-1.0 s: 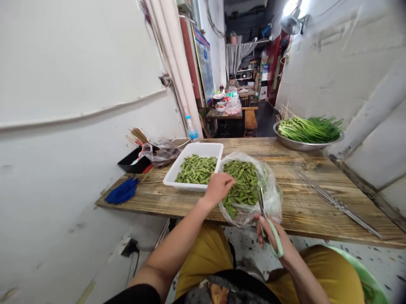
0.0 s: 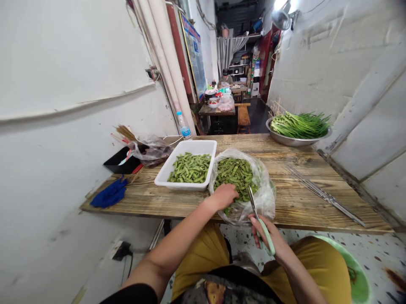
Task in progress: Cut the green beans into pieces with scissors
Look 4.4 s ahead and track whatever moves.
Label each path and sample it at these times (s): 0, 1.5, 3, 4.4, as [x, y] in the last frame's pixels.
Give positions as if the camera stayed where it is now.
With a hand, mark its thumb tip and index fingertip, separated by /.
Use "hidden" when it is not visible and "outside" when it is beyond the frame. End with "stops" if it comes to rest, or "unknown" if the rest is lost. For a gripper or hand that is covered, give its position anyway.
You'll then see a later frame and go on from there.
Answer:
green-handled scissors: [258, 219] [251, 215] [253, 216] [255, 214]
left hand: [234, 200]/[237, 201] [240, 187]/[234, 191] [242, 198]/[242, 200] [219, 186]/[220, 185]
right hand: [251, 219]/[248, 219] [242, 215]/[242, 218] [246, 221]/[244, 211] [250, 212]/[245, 216]

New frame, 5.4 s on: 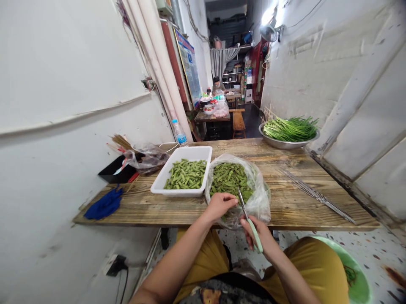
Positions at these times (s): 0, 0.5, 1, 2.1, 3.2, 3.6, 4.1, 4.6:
left hand: [239, 201]/[239, 201] [241, 200]/[236, 199] [199, 174]/[198, 169] [236, 196]/[235, 195] [216, 192]/[219, 191] [225, 200]/[224, 201] [227, 196]/[227, 195] [233, 195]/[237, 197]
right hand: [240, 221]/[240, 220] [242, 219]/[239, 221] [247, 214]/[243, 221] [241, 218]/[240, 218] [244, 218]/[242, 219] [242, 220]/[240, 221] [240, 222]/[239, 224] [243, 218]/[241, 218]

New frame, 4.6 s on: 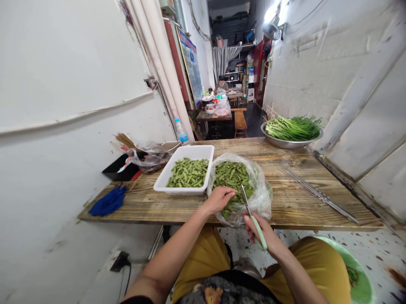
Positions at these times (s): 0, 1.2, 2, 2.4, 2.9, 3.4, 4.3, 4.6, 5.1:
left hand: [235, 193]/[239, 196] [242, 196]/[241, 202] [236, 191]/[232, 191] [239, 194]/[233, 196] [214, 183]/[216, 173] [233, 200]/[234, 197] [237, 195]/[234, 192] [239, 196]/[235, 195] [206, 176]/[205, 170]

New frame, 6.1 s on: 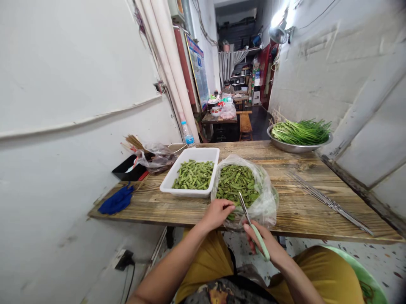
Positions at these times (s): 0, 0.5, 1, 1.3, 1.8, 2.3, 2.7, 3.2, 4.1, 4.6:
green-handled scissors: [251, 224] [255, 221] [255, 222] [257, 221] [255, 222] [257, 221] [261, 221] [256, 225] [256, 221] [257, 221]
green bean pod: [234, 209] [239, 202] [241, 200] [245, 203] [230, 191] [244, 200] hidden hidden hidden hidden
left hand: [234, 206]/[237, 207] [240, 200]/[240, 200] [243, 197]/[238, 196] [248, 202]/[243, 202] [228, 184]/[224, 186] [245, 197]/[241, 200] [212, 175]/[210, 175] [226, 197]/[226, 199] [238, 200]/[241, 199] [242, 204]/[243, 203]
right hand: [244, 226]/[241, 226] [247, 222]/[245, 223] [249, 221]/[245, 224] [249, 220]/[247, 227] [250, 221]/[245, 222] [250, 222]/[245, 220] [253, 221]/[251, 219] [250, 225]/[246, 225] [249, 224]/[246, 221] unknown

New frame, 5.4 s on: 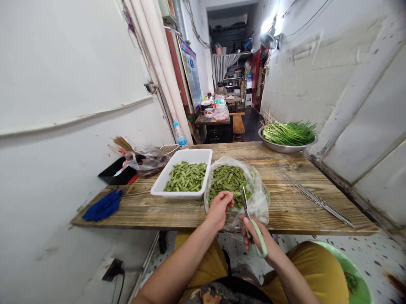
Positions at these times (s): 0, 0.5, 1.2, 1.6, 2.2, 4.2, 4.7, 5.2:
green-handled scissors: [250, 220] [249, 217] [248, 222] [245, 223] [247, 223] hidden hidden [272, 198]
left hand: [233, 193]/[232, 198] [228, 194]/[228, 195] [224, 199]/[224, 201] [232, 204]/[234, 205] [236, 203]/[233, 202] unknown
right hand: [244, 218]/[241, 224] [241, 218]/[242, 224] [243, 222]/[242, 229] stops

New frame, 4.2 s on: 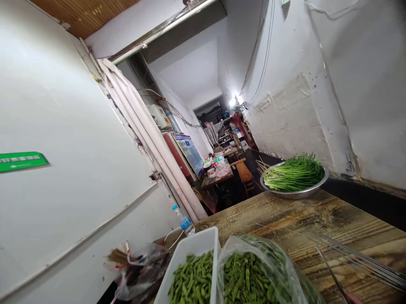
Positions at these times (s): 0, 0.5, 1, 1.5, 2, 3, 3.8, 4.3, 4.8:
clear plastic bag of green beans: [260, 275] [260, 275] outside outside [272, 300] outside outside stops

